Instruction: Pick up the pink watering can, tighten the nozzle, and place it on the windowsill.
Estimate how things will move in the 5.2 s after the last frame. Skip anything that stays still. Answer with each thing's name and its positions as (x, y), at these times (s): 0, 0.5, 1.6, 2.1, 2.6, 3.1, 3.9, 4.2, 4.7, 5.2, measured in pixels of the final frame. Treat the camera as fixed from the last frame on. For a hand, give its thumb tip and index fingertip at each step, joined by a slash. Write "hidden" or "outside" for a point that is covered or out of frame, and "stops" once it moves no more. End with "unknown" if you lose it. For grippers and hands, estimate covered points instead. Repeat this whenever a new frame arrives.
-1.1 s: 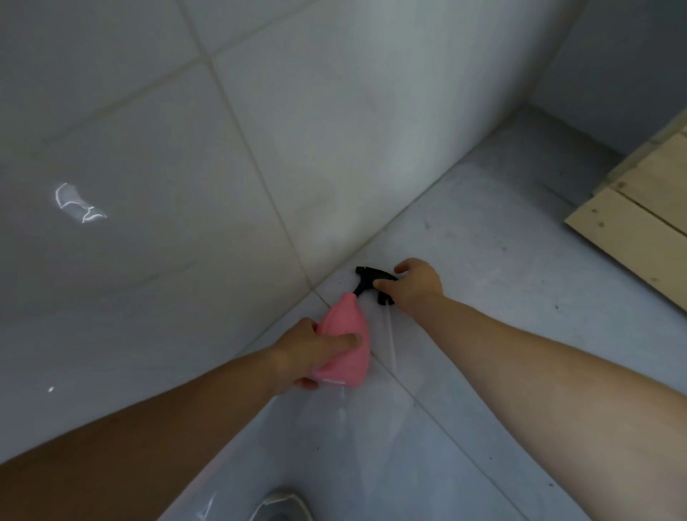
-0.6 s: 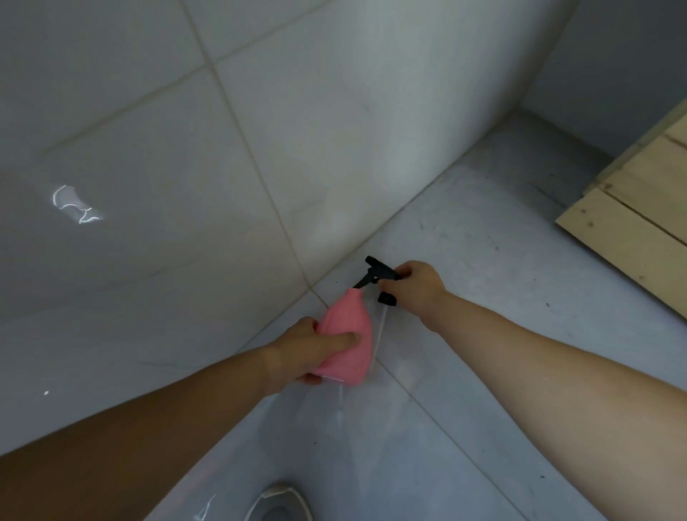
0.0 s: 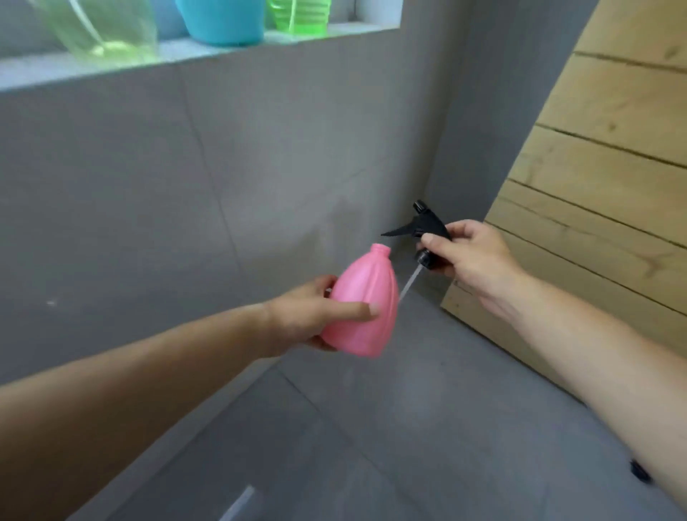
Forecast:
pink spray bottle body: (363, 302) (445, 360) (472, 360) (477, 367) (482, 346) (474, 304) (472, 276) (477, 294) (480, 297) (477, 303)
black trigger spray nozzle: (427, 230) outside (547, 229) (560, 228) (560, 245) (590, 216) (599, 202) (597, 203) (603, 189) (587, 186)
left hand: (374, 313)/(359, 291) (474, 406)/(437, 330) (506, 409)/(468, 313) (507, 389)/(488, 320) (521, 399)/(486, 296) (486, 360)/(416, 230) (496, 348)/(419, 258) (467, 260)/(460, 293) (489, 304)/(440, 287) (495, 303)/(459, 286)
right hand: (424, 238)/(432, 236) outside (553, 245)/(548, 238) (549, 290)/(525, 247) (524, 269)/(514, 267) (532, 253)/(526, 255) (568, 216)/(522, 223) (570, 221)/(529, 228) (578, 213)/(540, 216) (569, 214)/(538, 216)

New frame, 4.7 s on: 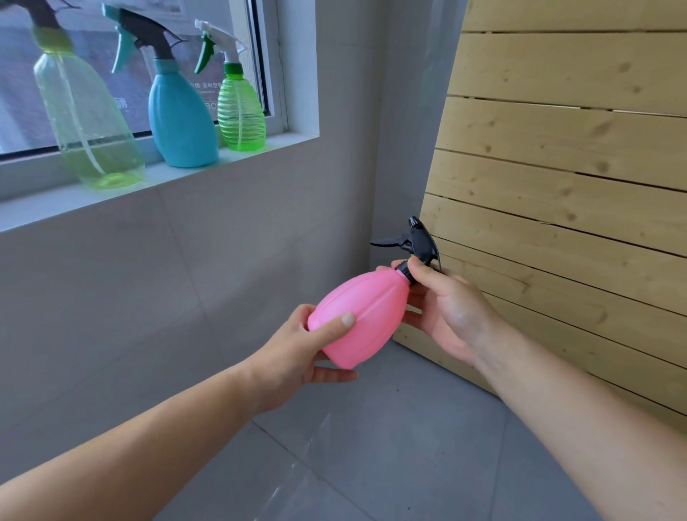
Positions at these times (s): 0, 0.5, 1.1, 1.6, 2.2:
pink spray bottle body: (361, 316) (357, 320) (196, 221) outside outside
black trigger spray nozzle: (416, 245) (409, 244) (164, 98) outside outside
left hand: (352, 317)/(345, 315) (355, 316)/(354, 312) (205, 224)/(187, 185) outside outside
right hand: (406, 260)/(390, 263) (403, 260)/(389, 263) (240, 230)/(232, 200) outside outside

